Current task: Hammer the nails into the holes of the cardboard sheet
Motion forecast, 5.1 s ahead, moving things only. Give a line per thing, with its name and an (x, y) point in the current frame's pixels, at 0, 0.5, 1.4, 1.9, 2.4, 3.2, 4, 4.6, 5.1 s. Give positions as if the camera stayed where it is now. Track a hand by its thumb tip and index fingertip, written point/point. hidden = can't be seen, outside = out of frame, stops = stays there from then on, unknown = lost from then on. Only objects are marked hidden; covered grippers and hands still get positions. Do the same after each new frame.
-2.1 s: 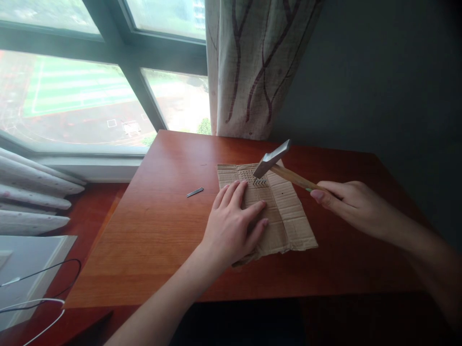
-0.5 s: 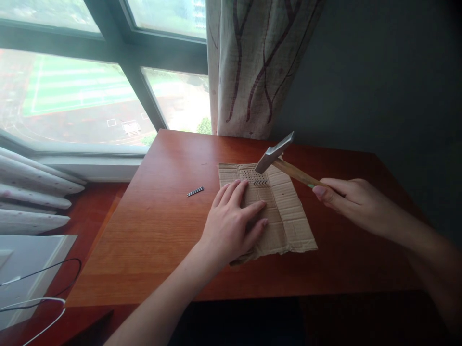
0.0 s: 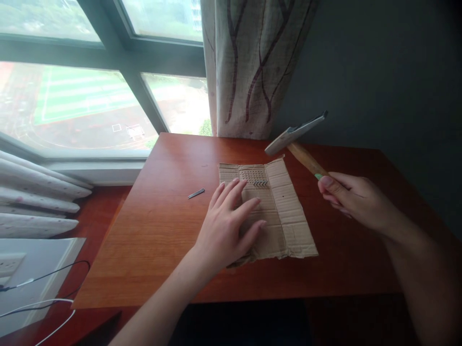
wooden-handled hammer: (305, 158) (367, 142) (363, 150) (355, 153) (365, 152) stops
small metal nail: (196, 193) (196, 193) (196, 193) (199, 191) (202, 191) (213, 180) (250, 178) stops
left hand: (258, 220)/(260, 203) (190, 193)/(191, 194) (197, 192)/(196, 195) (196, 193)/(193, 198) (199, 194)/(195, 201) (217, 182)/(213, 180) (249, 179)/(252, 179) stops
right hand: (320, 179)/(323, 195) (329, 155)/(326, 176) (327, 162)/(324, 181) (323, 165)/(319, 182) (332, 164)/(323, 182) (328, 163)/(323, 182) stops

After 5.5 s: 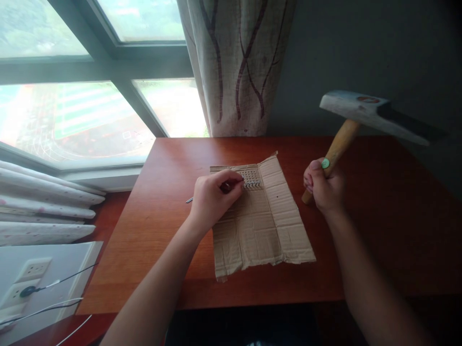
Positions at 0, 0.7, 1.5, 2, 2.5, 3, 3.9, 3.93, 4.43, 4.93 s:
wooden-handled hammer: (342, 140) (284, 163) (275, 170) (279, 167) (282, 169) (286, 169) (274, 175) (275, 175) (275, 175) (271, 178)
left hand: (240, 184)/(241, 184) (240, 185)/(243, 183) (239, 185)/(243, 184) (240, 185)/(243, 184) (240, 186)/(244, 184) (244, 212)/(250, 201) stops
right hand: (314, 162)/(314, 179) (310, 183)/(338, 197) (302, 184)/(332, 201) (304, 186)/(334, 201) (304, 189)/(337, 203) (309, 192)/(339, 207) (299, 194)/(329, 210) (299, 194)/(329, 210) (297, 193)/(326, 210) (295, 194)/(321, 210)

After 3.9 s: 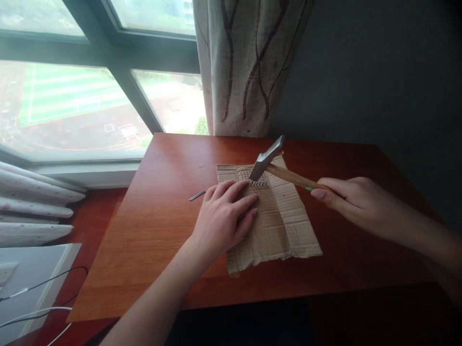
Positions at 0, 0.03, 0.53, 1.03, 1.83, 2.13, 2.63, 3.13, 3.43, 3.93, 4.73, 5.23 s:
wooden-handled hammer: (285, 174) (286, 174) (285, 174) (281, 177) (363, 144) (385, 148) (369, 155) (377, 155) (380, 161) stops
small metal nail: (197, 195) (197, 195) (197, 195) (197, 195) (197, 195) (197, 195) (197, 195) (197, 195) (197, 195) (203, 193) (203, 190) (215, 173)
left hand: (253, 210)/(258, 200) (253, 210)/(258, 200) (253, 210)/(258, 200) (253, 210)/(257, 198) (253, 210)/(258, 199) (252, 209)/(257, 199) (251, 208)/(257, 196) (192, 188)/(195, 190) (197, 193)/(196, 197) (195, 194)/(196, 198) (197, 191)/(195, 197) (212, 178)/(210, 175)
right hand: (312, 192)/(336, 207) (312, 192)/(336, 207) (309, 192)/(333, 208) (307, 193)/(328, 208) (330, 171)/(336, 182) (339, 158)/(332, 179) (333, 163)/(325, 184) (337, 163)/(328, 185) (341, 166)/(329, 187) (340, 166)/(330, 189) (335, 166)/(329, 188) (334, 166)/(328, 188)

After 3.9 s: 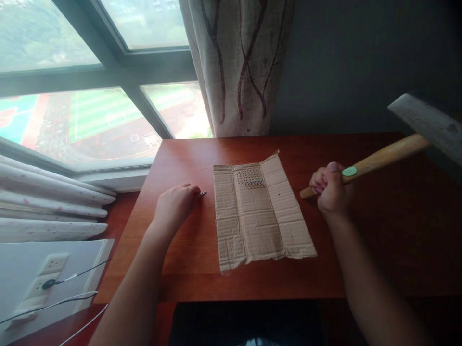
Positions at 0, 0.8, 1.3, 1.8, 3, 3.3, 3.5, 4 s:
small metal nail: (201, 194) (201, 192) (205, 176) (239, 177) stops
left hand: (196, 195)/(198, 199) (198, 192)/(197, 198) (206, 180)/(205, 177) (240, 179)/(240, 177) stops

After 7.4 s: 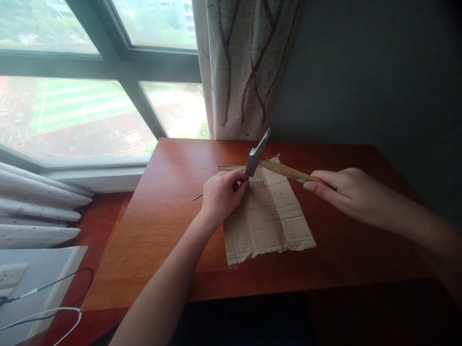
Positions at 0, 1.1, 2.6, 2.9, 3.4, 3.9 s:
left hand: (244, 182)/(246, 181) (243, 183)/(245, 182) (252, 212)/(256, 196) stops
right hand: (306, 185)/(327, 198) (301, 186)/(323, 200) (305, 188)/(330, 202) (304, 188)/(327, 201) (301, 187)/(323, 200) (297, 187)/(319, 201)

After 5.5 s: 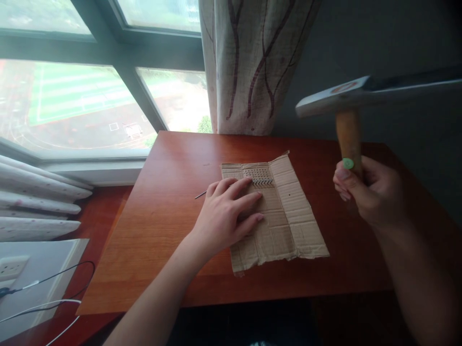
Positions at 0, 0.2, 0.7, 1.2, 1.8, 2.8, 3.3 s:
wooden-handled hammer: hidden (412, 133) (385, 146) (372, 149) (370, 146) (373, 147) (375, 147)
small metal nail: (200, 195) (200, 195) (200, 195) (203, 193) (202, 192) (247, 176) (247, 178)
left hand: (261, 215)/(262, 197) (248, 201)/(250, 187) (207, 191)/(206, 190) (200, 196)/(198, 198) (202, 192)/(198, 196) (249, 180)/(247, 180) (248, 180)/(247, 180)

